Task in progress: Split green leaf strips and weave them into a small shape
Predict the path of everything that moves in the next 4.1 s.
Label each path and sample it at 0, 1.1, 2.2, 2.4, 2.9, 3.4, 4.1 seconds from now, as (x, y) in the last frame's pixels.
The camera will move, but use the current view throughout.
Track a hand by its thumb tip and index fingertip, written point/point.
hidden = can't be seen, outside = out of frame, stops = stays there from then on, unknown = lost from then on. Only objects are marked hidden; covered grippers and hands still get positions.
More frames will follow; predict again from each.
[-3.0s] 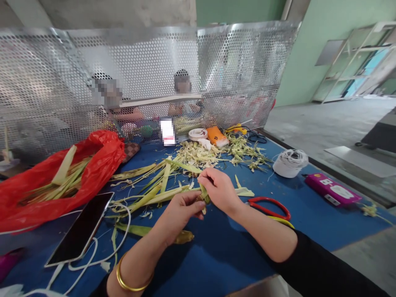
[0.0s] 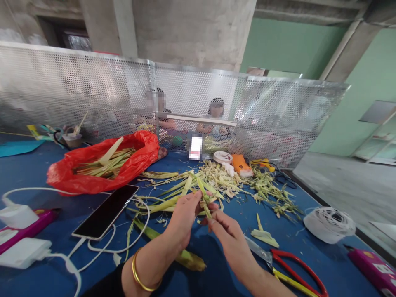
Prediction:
small woven green leaf strips: (205, 204) (216, 205) (214, 207) (215, 206) (216, 208) (224, 214) (222, 224)
left hand: (208, 189)/(212, 195) (223, 201)/(217, 210) (226, 206)/(219, 213) (225, 208)/(219, 218) (226, 209)/(220, 219) (230, 221)/(227, 228) (230, 232)/(226, 244)
right hand: (210, 220)/(215, 233) (226, 206)/(230, 219) (221, 209)/(223, 220) (223, 209)/(224, 220) (224, 207)/(225, 215) (226, 204)/(227, 212) (221, 210)/(225, 222)

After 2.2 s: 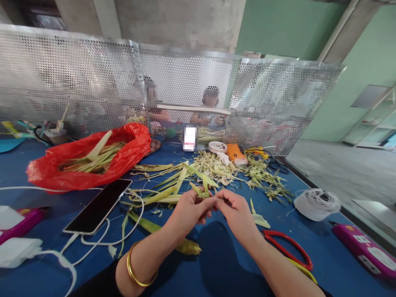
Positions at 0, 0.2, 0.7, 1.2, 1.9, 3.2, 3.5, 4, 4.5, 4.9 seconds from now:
small woven green leaf strips: (207, 196) (207, 195) (209, 197) (217, 202) (215, 212) (216, 205) (202, 189) (206, 196) (204, 191) (209, 198)
left hand: (218, 195)/(212, 201) (217, 196)/(211, 206) (218, 197)/(213, 207) (222, 208)/(219, 215) (223, 218)/(219, 230) (223, 206)/(222, 221) (206, 183)/(211, 187) (211, 191)/(213, 198) (204, 184)/(210, 186) (219, 197)/(218, 200)
right hand: (213, 198)/(215, 208) (215, 197)/(217, 208) (216, 195)/(218, 203) (218, 192)/(220, 200) (213, 199)/(218, 209) (223, 187)/(220, 193) (226, 184)/(226, 197) (203, 206)/(204, 222) (214, 193)/(215, 209) (213, 193)/(217, 205)

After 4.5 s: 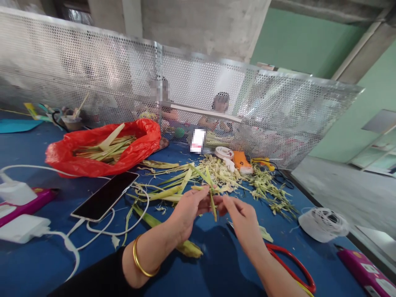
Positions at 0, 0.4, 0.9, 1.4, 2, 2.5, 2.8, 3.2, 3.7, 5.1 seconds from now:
small woven green leaf strips: (211, 194) (216, 201) (215, 202) (212, 198) (214, 202) (215, 199) (218, 200) (217, 202) (220, 206) (213, 198)
left hand: (213, 186)/(218, 189) (226, 201)/(224, 205) (222, 200)/(221, 210) (216, 192)/(216, 205) (216, 196)/(215, 210) (218, 191)/(218, 204) (219, 193)/(222, 210) (218, 197)/(219, 203) (219, 197)/(216, 206) (225, 202)/(222, 206)
right hand: (221, 197)/(220, 214) (221, 197)/(223, 209) (222, 198)/(226, 209) (224, 200)/(222, 199) (222, 201)/(223, 207) (223, 195)/(222, 205) (221, 196)/(221, 202) (217, 203)/(221, 203) (218, 207)/(220, 206) (222, 202)/(220, 205)

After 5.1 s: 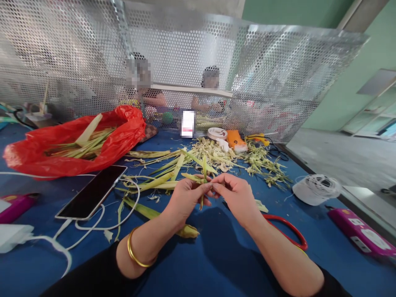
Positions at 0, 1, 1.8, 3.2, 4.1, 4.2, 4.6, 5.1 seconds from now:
small woven green leaf strips: (204, 181) (213, 192) (213, 196) (212, 177) (215, 182) (215, 182) (216, 187) (214, 186)
left hand: (216, 184)/(214, 187) (222, 196)/(217, 205) (223, 196)/(216, 208) (212, 182)/(216, 176) (218, 186)/(220, 185) (219, 187)/(220, 185) (225, 192)/(225, 194) unknown
right hand: (213, 184)/(212, 187) (213, 182)/(212, 176) (217, 181)/(215, 185) (229, 169)/(225, 174) (217, 182)/(219, 184) (216, 181)/(217, 183) (215, 180)/(220, 189) (216, 183)/(215, 186)

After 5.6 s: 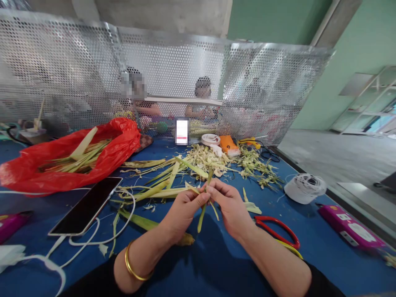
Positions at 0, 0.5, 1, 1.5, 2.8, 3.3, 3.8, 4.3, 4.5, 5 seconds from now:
small woven green leaf strips: (206, 192) (197, 184) (197, 190) (202, 187) (206, 186) (201, 187) (213, 189) (214, 191) (215, 192) (217, 193)
left hand: (212, 193)/(214, 203) (198, 178)/(201, 196) (199, 178)/(201, 185) (206, 187)/(205, 200) (208, 192)/(210, 194) (206, 190)/(202, 194) (213, 199)/(211, 210) (211, 192)/(214, 212) (215, 193)/(213, 213) (215, 196)/(218, 213)
right hand: (206, 187)/(207, 194) (209, 180)/(204, 183) (203, 192)/(203, 193) (201, 193)/(202, 179) (208, 182)/(213, 188) (203, 196)/(199, 186) (210, 184)/(213, 193) (212, 177)/(213, 190) (212, 178)/(212, 193) (220, 176)/(216, 190)

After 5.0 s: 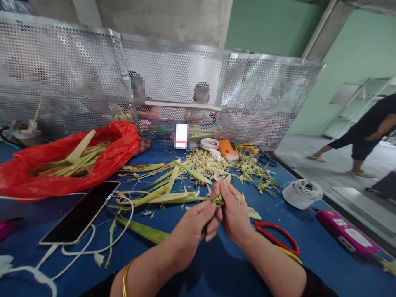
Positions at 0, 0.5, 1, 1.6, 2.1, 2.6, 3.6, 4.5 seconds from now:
small woven green leaf strips: (218, 199) (208, 199) (214, 202) (213, 199) (214, 198) (206, 191) (203, 192) (208, 196)
left hand: (216, 202)/(220, 219) (208, 196)/(215, 212) (219, 205)/(220, 219) (212, 197)/(214, 212) (217, 201)/(215, 219) (212, 196)/(208, 196) (206, 190)/(205, 186) (211, 198)/(213, 195)
right hand: (221, 181)/(217, 195) (209, 191)/(212, 193) (211, 183)/(216, 200) (211, 187)/(215, 194) (211, 184)/(218, 193) (213, 184)/(217, 186) (211, 195)/(205, 197) (212, 191)/(215, 195)

